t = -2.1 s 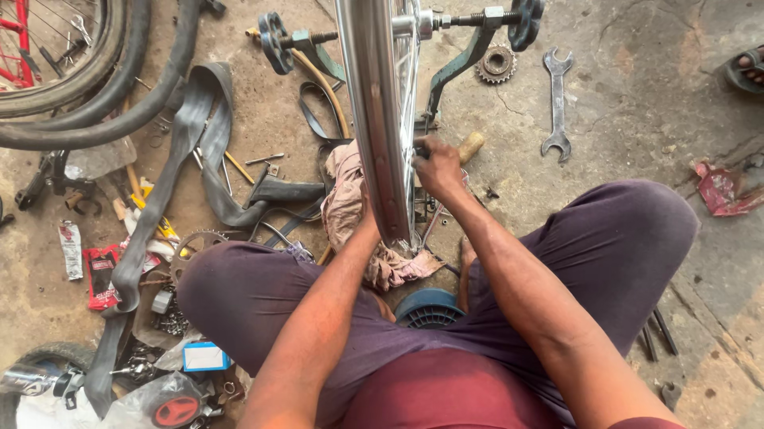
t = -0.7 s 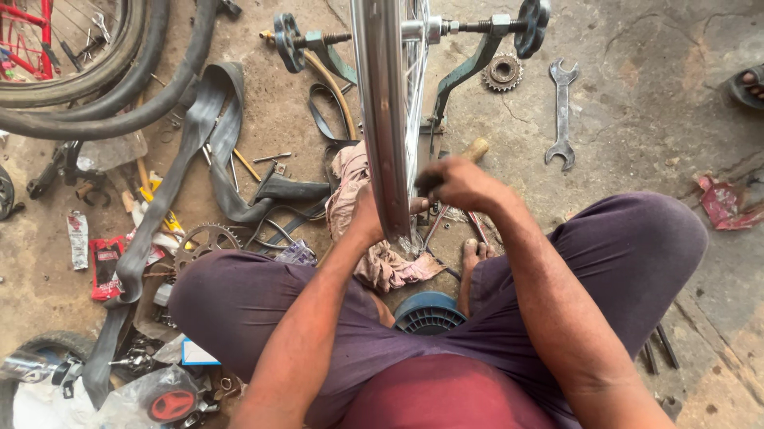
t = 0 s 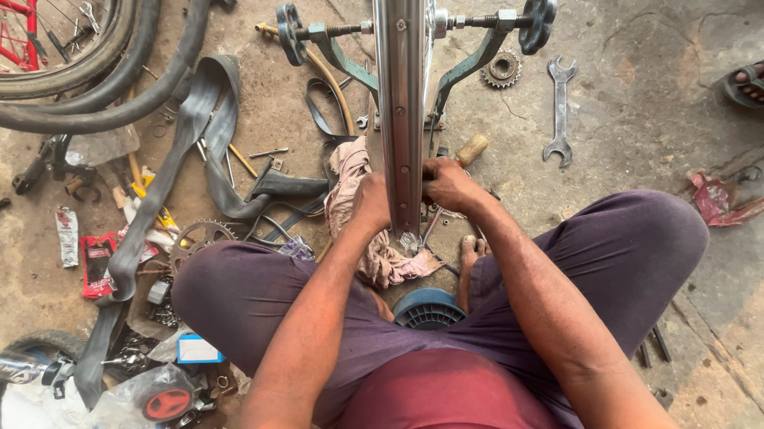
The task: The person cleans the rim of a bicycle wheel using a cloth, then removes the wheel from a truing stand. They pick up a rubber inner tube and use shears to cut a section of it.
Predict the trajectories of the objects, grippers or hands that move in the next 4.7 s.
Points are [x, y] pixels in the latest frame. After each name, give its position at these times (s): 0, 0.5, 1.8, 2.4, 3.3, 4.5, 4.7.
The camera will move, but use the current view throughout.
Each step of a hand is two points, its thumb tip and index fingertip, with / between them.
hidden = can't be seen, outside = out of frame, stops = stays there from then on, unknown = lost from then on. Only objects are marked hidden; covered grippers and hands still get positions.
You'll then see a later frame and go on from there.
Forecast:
silver spoked bicycle wheel: [402, 54] [401, 55] [393, 55] [389, 57] [406, 45] [433, 45] [436, 38]
right hand: [413, 186]/[410, 184] [408, 193]/[410, 181] [420, 198]/[406, 182] [429, 166]/[427, 153] [408, 189]/[412, 182] [426, 195]/[430, 188] [423, 191]/[428, 186]

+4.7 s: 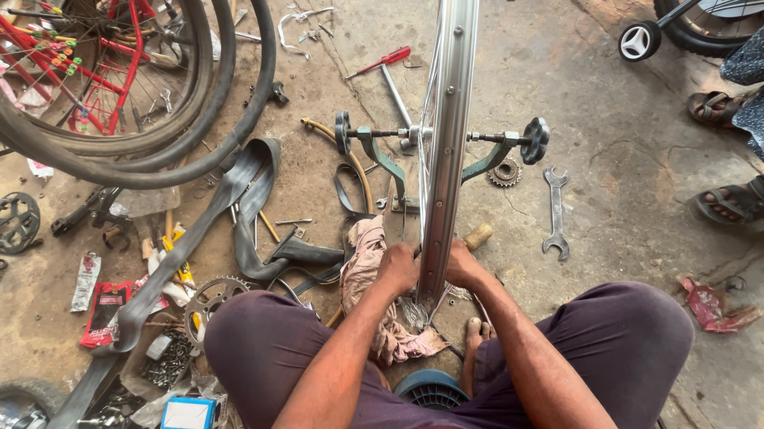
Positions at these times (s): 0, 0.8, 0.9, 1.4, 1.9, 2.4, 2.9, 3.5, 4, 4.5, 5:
silver spoked bicycle wheel: [446, 138] [446, 140] [444, 141] [433, 147] [426, 145] [426, 136] [438, 139] [449, 137] [443, 141] [432, 151] [432, 149]
round metal spoke key: hidden hidden [455, 226] [453, 224] [451, 221] [501, 176] [510, 113] hidden hidden [502, 130] [499, 141]
left hand: [425, 256]/[418, 254] [399, 165]/[431, 134] [398, 209]/[420, 196] [392, 257]/[391, 251] [392, 252]/[392, 250] [414, 253]/[418, 263] [420, 252]/[421, 255] [405, 144]/[402, 147] [419, 159]/[406, 124] [418, 151]/[411, 146] [426, 151]/[411, 144]
right hand: [426, 263]/[430, 259] [453, 227]/[450, 218] [453, 227]/[450, 216] [442, 231]/[444, 221] [455, 226]/[456, 210] [501, 176]/[505, 174] [497, 114]/[510, 131] [516, 129]/[513, 122] [495, 137]/[500, 135] [495, 130]/[503, 140] [498, 139]/[504, 142]

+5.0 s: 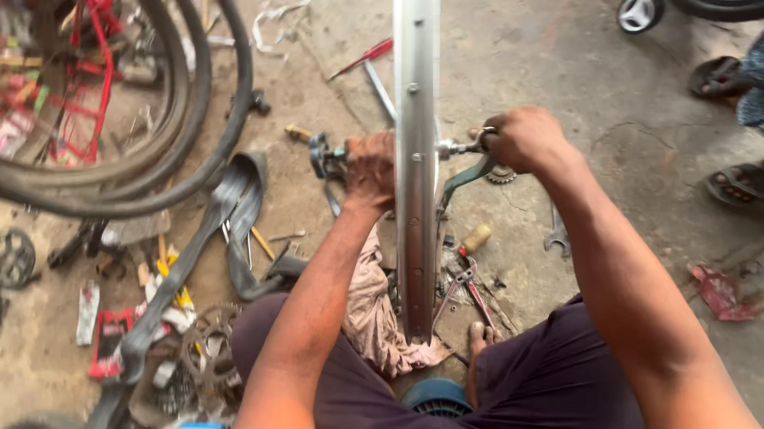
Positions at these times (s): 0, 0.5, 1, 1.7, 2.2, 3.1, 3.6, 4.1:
silver spoked bicycle wheel: [417, 153] [412, 155] [420, 151] [444, 150] [420, 151] [428, 147] [427, 146] [418, 144]
round metal spoke key: [485, 138] [490, 150] [491, 144] [499, 115] [494, 122] [519, 122] [502, 153] [488, 195]
left hand: [411, 155]/[395, 149] [408, 153]/[394, 147] [417, 152]/[393, 145] [431, 166]/[395, 142] [410, 155]/[393, 142] [407, 154]/[393, 141] [404, 152]/[394, 139] [399, 149]/[392, 135]
right hand: [483, 137]/[490, 139] [479, 137]/[493, 141] [480, 129]/[488, 140] [499, 115]/[499, 120] [488, 112]/[491, 117] [508, 105]/[509, 106] [498, 133]/[505, 120] [482, 160]/[493, 144]

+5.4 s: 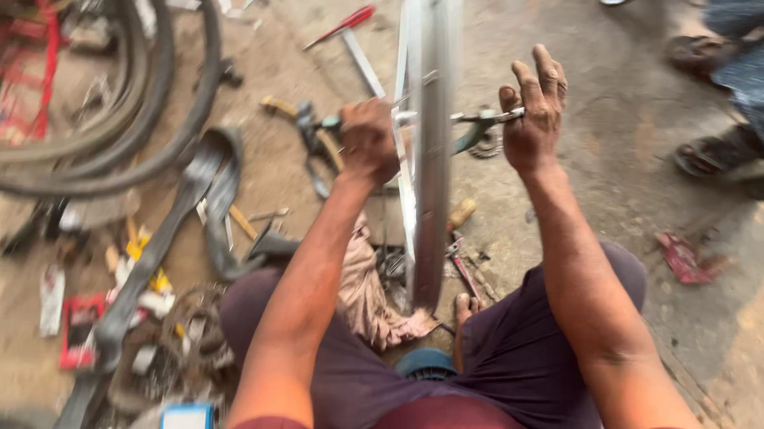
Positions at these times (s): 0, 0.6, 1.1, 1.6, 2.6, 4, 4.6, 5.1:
silver spoked bicycle wheel: [427, 122] [436, 123] [414, 124] [456, 137] [522, 123] [459, 194] [358, 287] [388, 145]
green metal truing stand: [412, 169] [412, 169] [412, 169] [412, 169] [412, 169] hidden outside outside
round metal spoke key: [511, 116] [521, 121] [540, 114] hidden hidden hidden hidden hidden
left hand: [408, 127]/[395, 116] [408, 127]/[398, 109] [402, 123]/[399, 109] [409, 136]/[400, 124] [409, 146]/[408, 118] unknown
right hand: [508, 88]/[516, 68] [527, 88]/[523, 71] [560, 82]/[543, 82] [473, 153]/[464, 161] [524, 161]/[489, 165] [478, 154]/[445, 157] [258, 236]/[244, 248] [428, 119]/[402, 134]

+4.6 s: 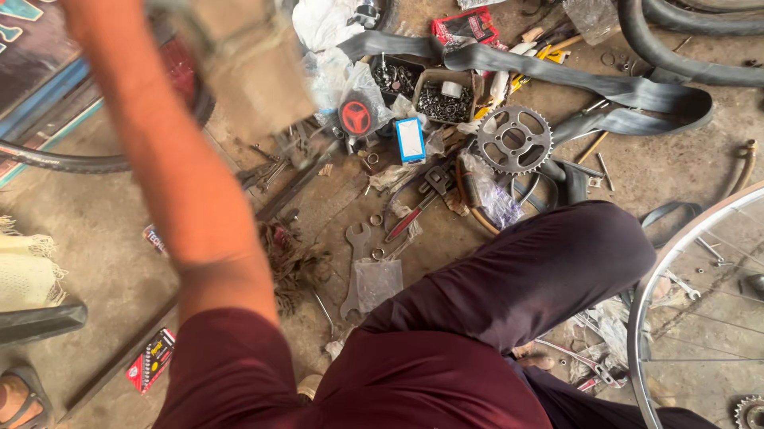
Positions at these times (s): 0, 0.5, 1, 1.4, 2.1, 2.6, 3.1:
silver spoked bicycle wheel: [716, 310] outside outside outside outside outside outside
green metal truing stand: [245, 60] [440, 204] stops
black rubber strip: hidden hidden [668, 289] [668, 289] [668, 289] [681, 306] outside
clear plastic wrapper: [587, 319] [587, 319] [587, 319] [587, 319] [587, 319] [646, 293] outside
left hand: [244, 16]/[221, 10] [343, 0]/outside unknown
right hand: outside/[737, 187] outside outside outside [658, 344]/[666, 346] [682, 315]/[683, 314] outside

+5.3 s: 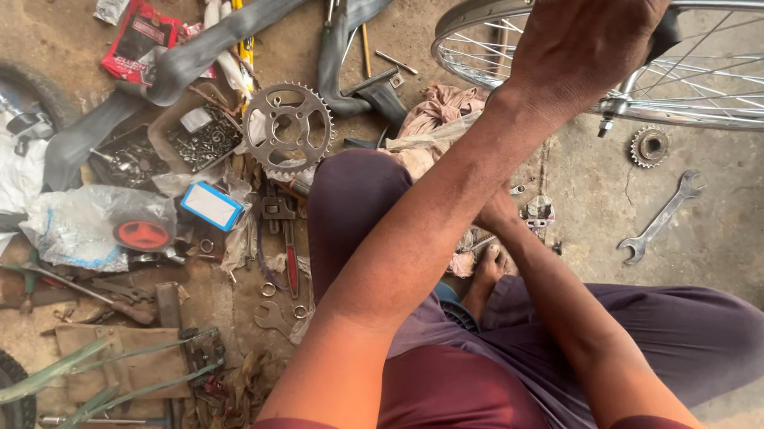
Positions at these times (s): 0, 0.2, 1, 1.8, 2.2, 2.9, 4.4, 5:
silver spoked bicycle wheel: hidden [628, 66] [563, 56] [660, 76] [669, 144] [669, 144] [641, 151] [651, 133]
black rubber strip: hidden [683, 33] [478, 98] outside hidden outside outside outside
right hand: [462, 185]/[462, 175] [446, 176]/[447, 165] [361, 116]/[362, 97] outside outside outside outside outside

